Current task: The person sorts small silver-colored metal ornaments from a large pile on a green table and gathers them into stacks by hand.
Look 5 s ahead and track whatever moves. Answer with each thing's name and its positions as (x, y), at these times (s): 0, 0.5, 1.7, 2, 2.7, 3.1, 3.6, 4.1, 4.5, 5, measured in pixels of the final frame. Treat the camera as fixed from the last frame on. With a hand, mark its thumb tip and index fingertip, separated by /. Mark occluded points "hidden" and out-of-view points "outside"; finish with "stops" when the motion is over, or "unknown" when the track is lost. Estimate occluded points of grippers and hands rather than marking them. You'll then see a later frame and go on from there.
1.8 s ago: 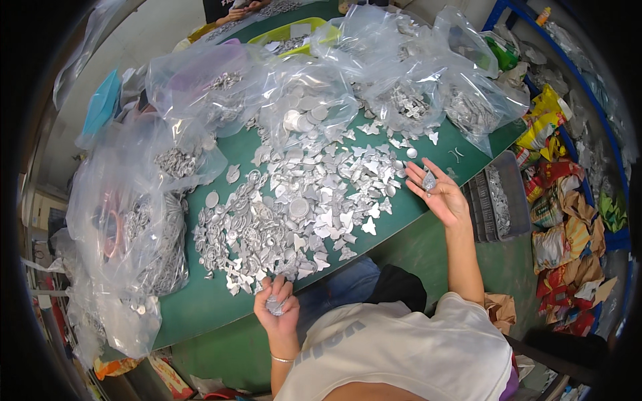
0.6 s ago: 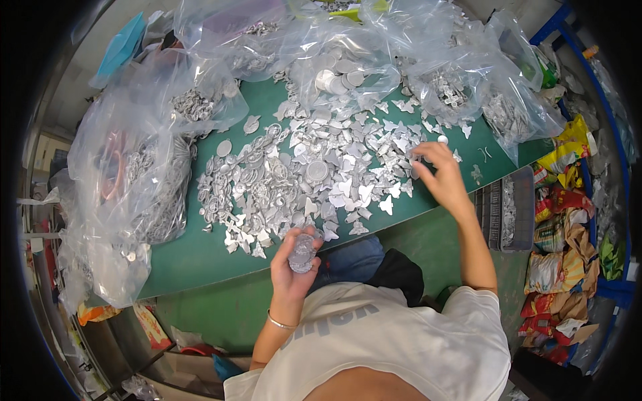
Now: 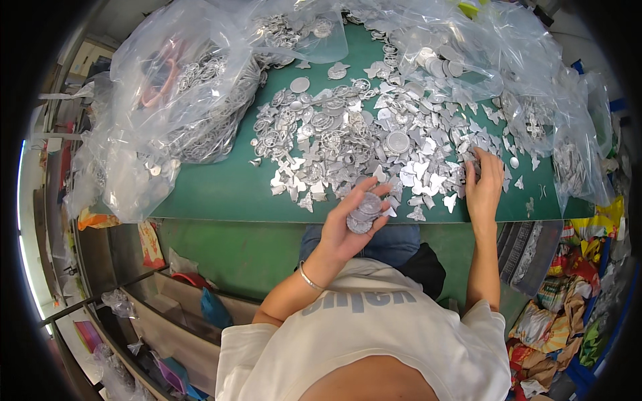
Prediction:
stack of round silver medallions: (363, 214) (353, 229) hidden hidden (313, 223) (323, 208) (329, 203) (326, 212) (321, 205) (315, 207)
large embossed silver medallion: (398, 141) (390, 140) (355, 140) (352, 129) (346, 106) (355, 140) (331, 187) (328, 198) (318, 198) hidden
plain round silver disc: hidden hidden hidden hidden hidden hidden hidden hidden (350, 132) (323, 189)
left hand: (349, 188)/(372, 179) (362, 206)/(370, 200) unknown
right hand: (470, 164)/(474, 151) (398, 156)/(395, 134) (367, 153)/(355, 134) (343, 128)/(328, 106) (356, 97)/(350, 93) (366, 137)/(353, 122) (343, 143)/(335, 134) (325, 127)/(334, 114) (334, 134)/(329, 127) (285, 134)/(276, 111)

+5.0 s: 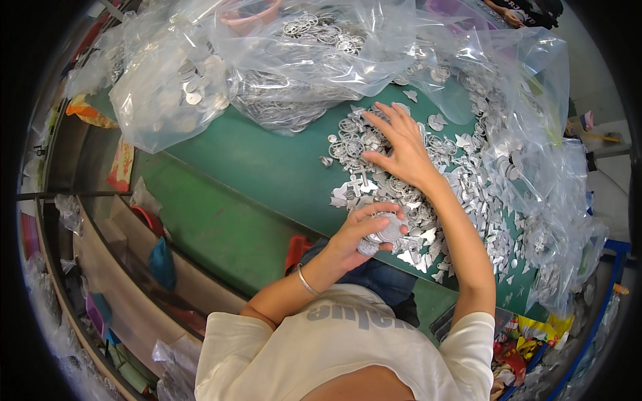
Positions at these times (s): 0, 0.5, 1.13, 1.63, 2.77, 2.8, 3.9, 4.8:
stack of round silver medallions: (373, 240) (367, 244) (360, 247) (361, 245) (363, 242) (363, 242) (363, 242) (346, 232)
plain round silver disc: (389, 228) (387, 233) (377, 236) (377, 237) (378, 235) (378, 235) (377, 235) (352, 224)
small round silver pendant: (436, 121) (436, 121) (436, 121) (436, 121) (435, 126) (434, 126) (469, 174) (583, 271)
left hand: (382, 219)/(396, 207) (374, 215)/(393, 215) (369, 219)/(385, 220) (372, 227)/(387, 222) (372, 226)/(390, 217) (372, 226)/(391, 217) (370, 227)/(391, 216) (342, 209)/(361, 194)
right hand: (371, 153)/(374, 125) (395, 177)/(393, 151) (400, 177)/(399, 160) (413, 166)/(417, 145) (427, 132)/(428, 134) (427, 133)/(428, 136) (464, 170)/(460, 168) (579, 272)/(583, 270)

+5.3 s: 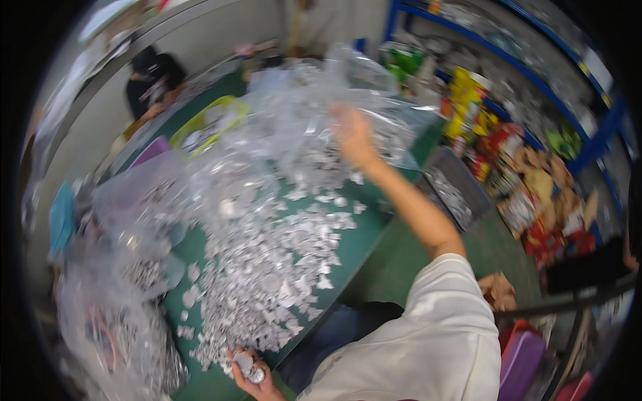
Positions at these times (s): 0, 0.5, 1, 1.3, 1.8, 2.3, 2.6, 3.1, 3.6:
stack of round silver medallions: (252, 370) (263, 326) (248, 351) (257, 348) (261, 344) (242, 347) (230, 365) outside hidden
large embossed silver medallion: hidden hidden hidden hidden (256, 337) (235, 340) hidden hidden hidden
plain round silver disc: (245, 362) (260, 308) (239, 337) (246, 328) hidden hidden hidden hidden hidden
left hand: (230, 360)/(224, 344) (235, 311)/(241, 298) (218, 339)/(224, 318) (234, 333)/(236, 315) (245, 333)/(246, 317) (221, 343)/(220, 321) (214, 363)/(209, 349) outside/(124, 400) (125, 391)/(128, 390)
right hand: (338, 125)/(335, 116) (288, 298)/(275, 290) (258, 338)/(238, 329) (252, 340)/(235, 329) (228, 177)/(228, 173) (249, 169)/(235, 157) (252, 222)/(241, 213) (274, 260)/(267, 253) (274, 247)/(266, 238)

